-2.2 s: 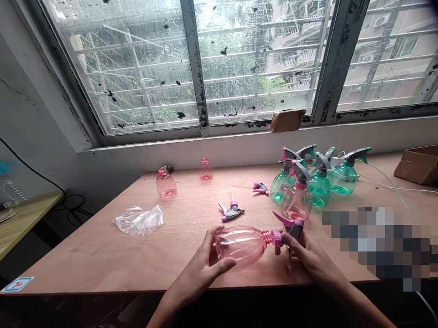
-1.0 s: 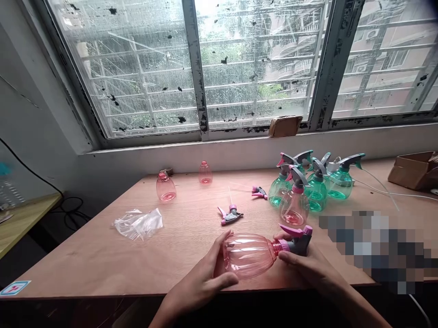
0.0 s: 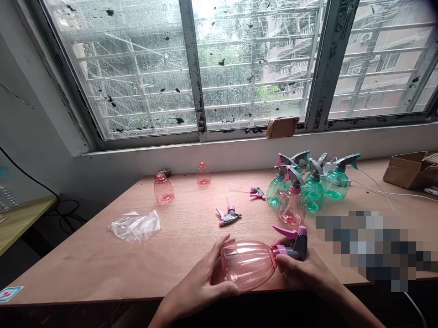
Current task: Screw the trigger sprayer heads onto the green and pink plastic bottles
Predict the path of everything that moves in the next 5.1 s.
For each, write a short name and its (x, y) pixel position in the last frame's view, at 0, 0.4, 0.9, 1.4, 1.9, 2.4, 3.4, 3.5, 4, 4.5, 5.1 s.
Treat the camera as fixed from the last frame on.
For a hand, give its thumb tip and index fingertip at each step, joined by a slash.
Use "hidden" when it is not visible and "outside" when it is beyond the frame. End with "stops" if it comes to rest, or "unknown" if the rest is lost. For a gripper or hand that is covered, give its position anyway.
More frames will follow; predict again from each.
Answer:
left hand: (238, 289)/(230, 235) (238, 295)/(230, 235) (228, 263)/(227, 234) (239, 297)/(227, 232) (239, 295)/(226, 230) (236, 285)/(224, 228) (229, 271)/(227, 233) (226, 265)/(228, 235) (235, 284)/(229, 235) (237, 295)/(227, 233) (235, 285)/(227, 232)
right hand: (275, 255)/(274, 250) (273, 252)/(274, 250) (273, 258)/(271, 248) (274, 255)/(273, 256) (273, 255)/(276, 261) (273, 255)/(275, 262) (274, 258)/(274, 261) (273, 257)/(275, 262) (276, 253)/(276, 253) (276, 254)/(275, 253) (276, 256)/(275, 258)

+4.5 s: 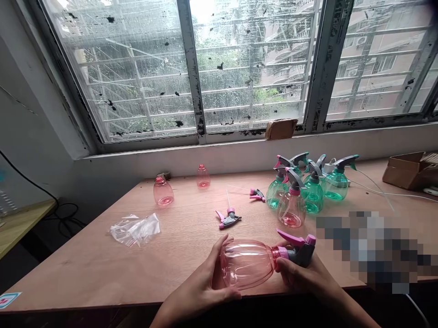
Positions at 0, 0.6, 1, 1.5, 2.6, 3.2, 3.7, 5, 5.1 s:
left hand: (237, 299)/(227, 236) (236, 289)/(227, 235) (227, 268)/(227, 235) (232, 280)/(226, 235) (231, 277)/(229, 239) (231, 279)/(227, 236) (237, 297)/(224, 233) (240, 304)/(228, 236) (230, 277)/(228, 236)
right hand: (276, 256)/(275, 256) (276, 259)/(276, 261) (275, 262)/(274, 261) (274, 261)/(274, 265) (275, 258)/(276, 258) (275, 259)/(275, 256) (276, 257)/(277, 254) (276, 257)/(276, 257) (276, 257)/(276, 257)

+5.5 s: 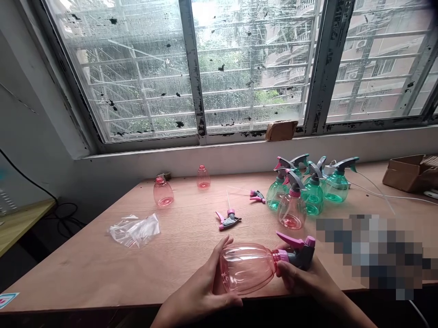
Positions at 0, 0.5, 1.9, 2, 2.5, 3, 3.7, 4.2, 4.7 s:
pink plastic bottle: (248, 268) (248, 268) (247, 269) (248, 269) (248, 267) (248, 264) (247, 260) (247, 258) (245, 269)
left hand: (240, 306)/(229, 237) (236, 291)/(227, 237) (230, 274)/(227, 236) (236, 290)/(227, 237) (229, 279)/(228, 237) (237, 301)/(228, 237) (234, 279)/(228, 236) (235, 285)/(229, 237) (227, 271)/(227, 240)

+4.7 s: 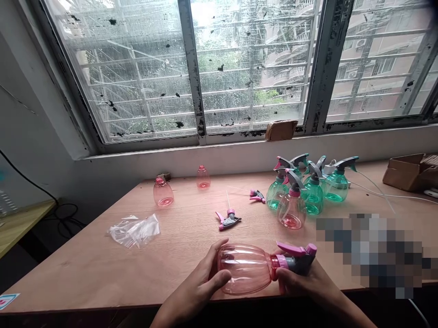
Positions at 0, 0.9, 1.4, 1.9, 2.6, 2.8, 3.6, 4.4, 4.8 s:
pink and grey trigger sprayer head: (299, 260) (297, 260) (296, 257) (293, 252) (292, 254) (291, 253) (291, 259) (291, 256) (288, 253)
left hand: (227, 271)/(227, 240) (227, 270)/(226, 238) (231, 288)/(224, 235) (237, 293)/(226, 235) (227, 274)/(225, 239) (232, 281)/(226, 238) (229, 283)/(230, 244) (234, 290)/(232, 244) (235, 290)/(230, 242)
right hand: (276, 268)/(270, 257) (272, 271)/(270, 259) (273, 266)/(270, 260) (272, 260)/(271, 260) (272, 263)/(264, 260) (271, 261)/(268, 252) (273, 269)/(266, 252) (273, 266)/(270, 259) (271, 259)/(274, 258)

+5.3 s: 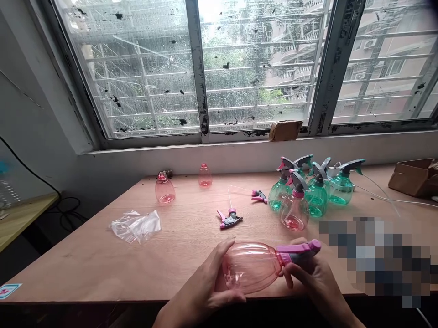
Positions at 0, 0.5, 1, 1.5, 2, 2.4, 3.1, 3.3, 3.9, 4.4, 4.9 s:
pink plastic bottle: (251, 267) (255, 265) (251, 234) (251, 234) (257, 213) (264, 205) stops
pink and grey trigger sprayer head: (300, 254) (270, 228) (257, 195) (259, 192) (260, 190) (264, 185) (270, 177) stops
pink plastic bottle: (165, 190) (165, 190) (165, 190) (165, 190) (165, 190) (165, 190) (171, 187) (185, 212) (212, 246) (235, 252) (237, 252)
pink and grey trigger sprayer head: (231, 219) (231, 219) (231, 219) (231, 219) (231, 219) (231, 219) (223, 234) (239, 260) (318, 225) (280, 241) (284, 245)
left hand: (242, 303)/(234, 242) (252, 310)/(247, 250) (248, 307)/(251, 267) (248, 306)/(251, 274) (245, 305)/(251, 274) (246, 309)/(249, 256) (179, 184)/(176, 180) (194, 213)/(183, 195) (215, 254)/(207, 225) (240, 275)/(233, 232) (233, 271)/(219, 228)
right hand: (284, 259)/(284, 263) (263, 282)/(264, 237) (271, 254)/(271, 227) (239, 232)/(229, 208) (249, 192)/(254, 187) (251, 192)/(248, 173) (219, 255)/(213, 232) (249, 269)/(235, 254) (315, 230)/(309, 230) (281, 244)/(271, 236) (269, 259)/(265, 242)

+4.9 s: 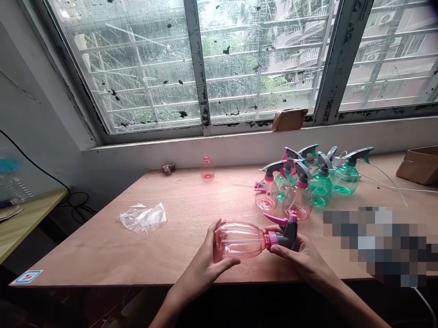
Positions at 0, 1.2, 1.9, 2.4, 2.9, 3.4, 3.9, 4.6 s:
pink plastic bottle: (240, 241) (244, 244) (245, 244) (244, 245) (246, 245) (244, 249) stops
pink and grey trigger sprayer head: (286, 233) (293, 238) (295, 236) (292, 236) (295, 235) (293, 240) stops
left hand: (236, 258)/(222, 219) (236, 262)/(225, 221) (232, 254)/(227, 224) (237, 265)/(228, 224) (237, 263)/(222, 219) (226, 243)/(225, 221) (229, 253)/(227, 223) (236, 271)/(222, 217)
right hand: (271, 247)/(267, 231) (272, 244)/(270, 246) (274, 242)/(273, 243) (271, 244)/(273, 250) (273, 242)/(275, 243) (272, 248)/(271, 245) stops

